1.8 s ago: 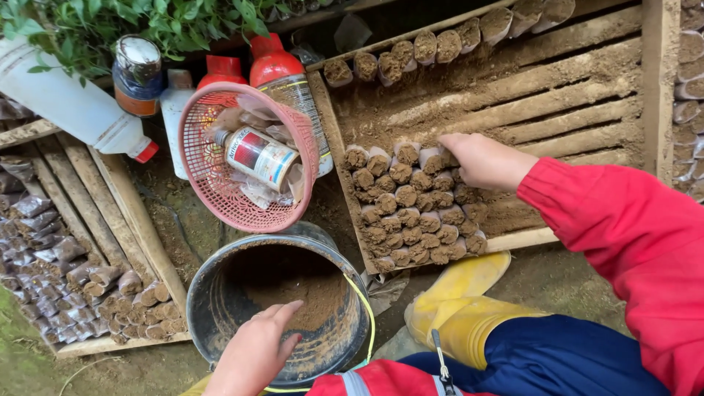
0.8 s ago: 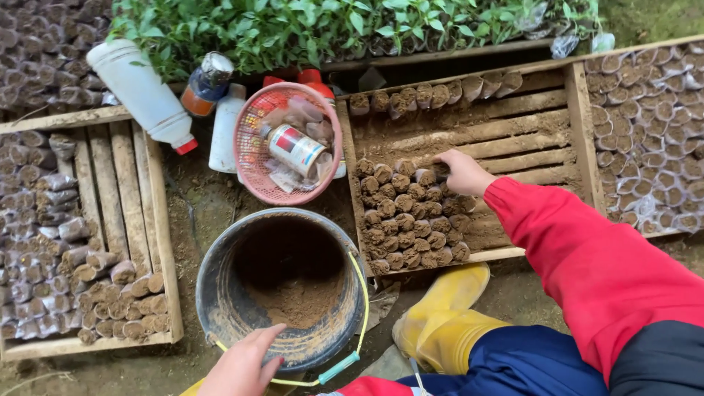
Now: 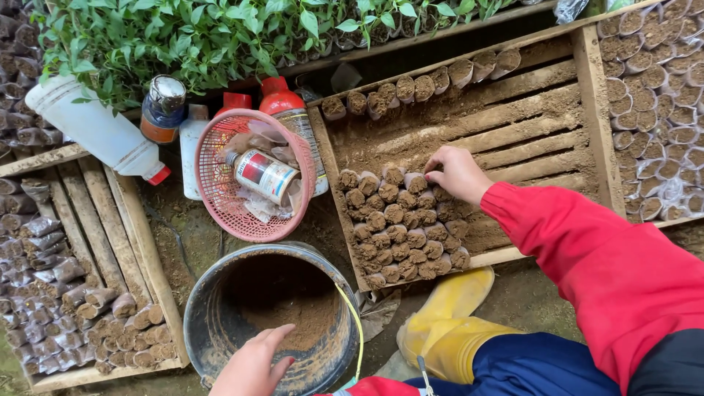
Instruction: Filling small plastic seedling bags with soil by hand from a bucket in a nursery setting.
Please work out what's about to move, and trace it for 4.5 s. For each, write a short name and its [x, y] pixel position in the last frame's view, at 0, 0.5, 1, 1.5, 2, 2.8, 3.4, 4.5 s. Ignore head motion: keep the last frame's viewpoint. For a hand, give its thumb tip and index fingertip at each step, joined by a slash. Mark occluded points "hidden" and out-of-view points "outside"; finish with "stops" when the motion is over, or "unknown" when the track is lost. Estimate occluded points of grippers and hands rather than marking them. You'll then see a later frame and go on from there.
small translucent purplish seedling bag: hidden hidden hidden hidden hidden hidden [297, 160] [281, 281]
left hand: [287, 364]/[290, 327] [287, 364]/[290, 328] [289, 362]/[290, 327] [291, 363]/[293, 327] [292, 352]/[298, 330] [294, 354]/[288, 341] [286, 344]/[281, 329] [283, 295]/[286, 276]
right hand: [429, 175]/[427, 174] [433, 185]/[429, 173] [443, 182]/[436, 173] [458, 174]/[437, 165] [433, 165]/[425, 152] [283, 201]/[269, 190] [312, 171]/[310, 165] [290, 285]/[290, 278]

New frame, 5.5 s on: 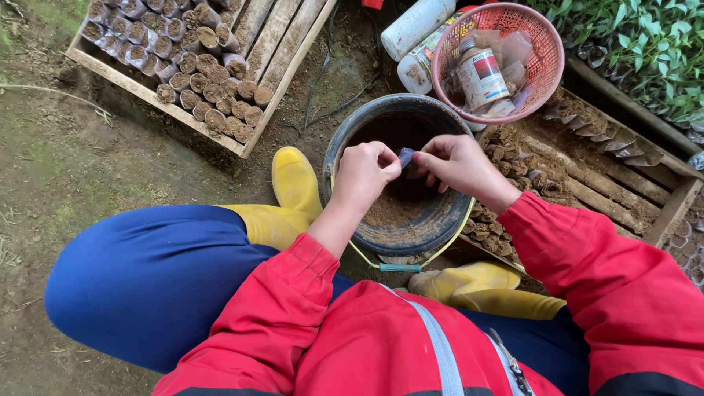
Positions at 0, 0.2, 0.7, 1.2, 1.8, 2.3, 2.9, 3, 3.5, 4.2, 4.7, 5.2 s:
small translucent purplish seedling bag: [406, 158] [405, 156] [397, 133] [383, 138] [398, 157] [405, 169] [405, 170] [405, 170] [406, 171] [406, 168] stops
left hand: [396, 165]/[394, 165] [397, 167]/[395, 165] [378, 143]/[386, 142] [372, 145]/[387, 135] [388, 160]/[394, 157] [397, 171]/[400, 169] [393, 171]/[396, 169] [395, 173]/[397, 170] [398, 174]/[399, 170] [397, 175]/[402, 165] [395, 170]/[400, 151] [396, 170]/[404, 156]
right hand: [419, 156]/[420, 160] [409, 158]/[410, 168] [412, 141]/[406, 146] [377, 213]/[369, 200] [435, 139]/[426, 149] [456, 112]/[441, 138] [457, 114]/[446, 146] [458, 114]/[446, 145] [458, 116]/[443, 151] [453, 119]/[437, 147] [404, 154]/[411, 148] [426, 132]/[429, 135]

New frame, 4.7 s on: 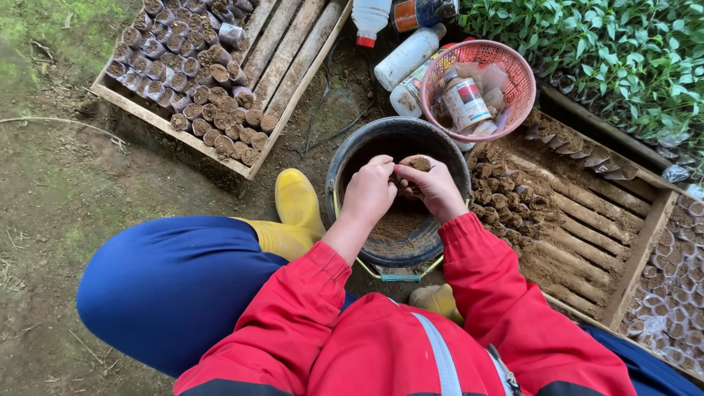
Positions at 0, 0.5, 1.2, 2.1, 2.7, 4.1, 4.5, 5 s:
left hand: [389, 184]/[393, 167] [389, 183]/[396, 171] [393, 184]/[397, 169] [398, 187]/[406, 148] [404, 189]/[402, 174] [396, 184]/[399, 164] stops
right hand: [396, 169]/[402, 164] [415, 149]/[418, 151] [414, 147]/[418, 151] [404, 172]/[415, 163] [441, 113]/[439, 150] [436, 116]/[432, 148] [434, 118]/[428, 145] [397, 173]/[409, 158]

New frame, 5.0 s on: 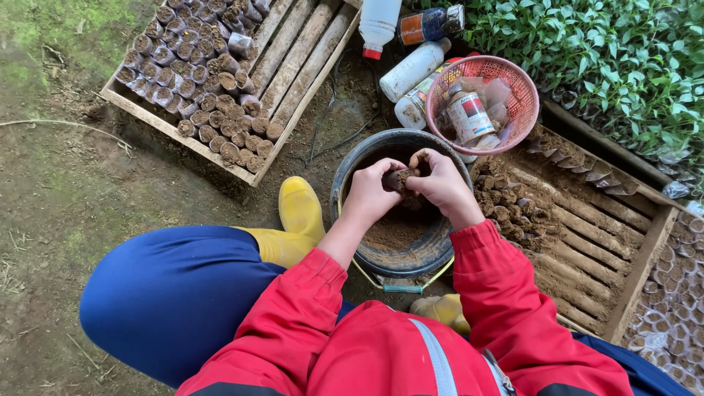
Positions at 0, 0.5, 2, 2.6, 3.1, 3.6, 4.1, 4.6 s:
small translucent purplish seedling bag: [398, 181] [401, 180] [400, 181] [397, 178] [402, 179] [395, 178] [392, 181] [390, 211]
left hand: [400, 193]/[406, 170] [402, 193]/[404, 169] [404, 198]/[404, 175] [402, 192]/[404, 170] [404, 193]/[406, 172] [400, 188]/[400, 171] [398, 198]/[397, 172] [392, 219]/[393, 189]
right hand: [400, 182]/[412, 168] [407, 164]/[421, 154] [439, 126]/[433, 152] [401, 182]/[411, 165] [420, 137]/[425, 146] [403, 158]/[391, 165] [423, 205]/[394, 153] [408, 226]/[396, 214]

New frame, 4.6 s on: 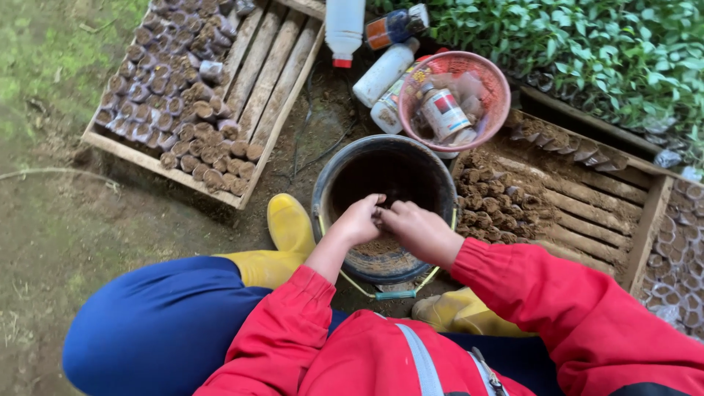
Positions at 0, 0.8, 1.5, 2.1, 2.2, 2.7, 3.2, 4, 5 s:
small translucent purplish seedling bag: [381, 217] [534, 153] [486, 163] [499, 150] [499, 150] hidden hidden hidden hidden
small clear plastic seedling bag: hidden [395, 195] [395, 195] [395, 195] [395, 195] [388, 192] [367, 199] [374, 176] [358, 175]
left hand: [385, 225]/[384, 195] [347, 217]/[345, 181] [367, 204]/[367, 178] [367, 192]/[374, 180] [379, 189]/[380, 182] [336, 193]/[341, 195] [337, 201]/[338, 196] [364, 182]/[354, 160] [340, 165]/[351, 171]
right hand: [399, 230]/[386, 219] [537, 163]/[528, 156] [500, 165]/[490, 158] [515, 160]/[503, 164] [509, 165]/[505, 169] [395, 203]/[393, 197] [376, 191]/[376, 188] [371, 169]/[377, 175] [383, 186]/[386, 175]

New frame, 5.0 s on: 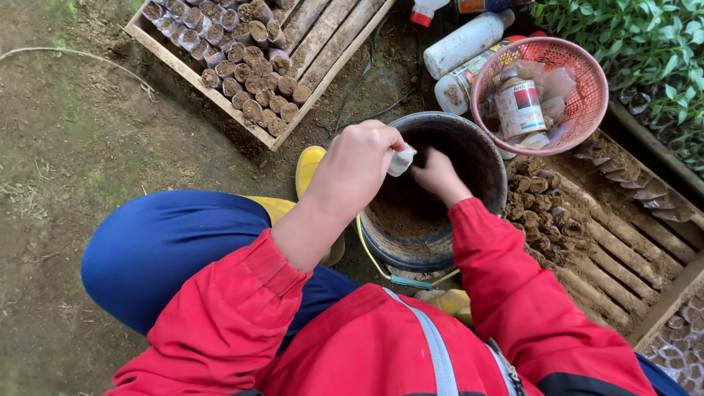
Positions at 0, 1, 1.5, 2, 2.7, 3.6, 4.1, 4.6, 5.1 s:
small clear plastic seedling bag: [400, 161] [387, 167] [396, 179] [407, 178] [415, 182] [413, 170] [413, 168] [417, 174] [418, 173]
left hand: [386, 146]/[396, 156] [377, 158]/[377, 154] [390, 167]/[394, 163] [396, 171]/[393, 177] [403, 175]/[400, 179] [407, 173]/[411, 166] [406, 172]/[412, 165] [409, 174]/[415, 167] [411, 176]/[422, 173]
right hand: [415, 170]/[421, 158] [416, 162]/[418, 164] [401, 174]/[408, 164] [419, 150]/[428, 149] [465, 126]/[457, 151] [440, 134]/[443, 144] [413, 171]/[417, 163] [470, 124]/[461, 139] [468, 130]/[462, 160]

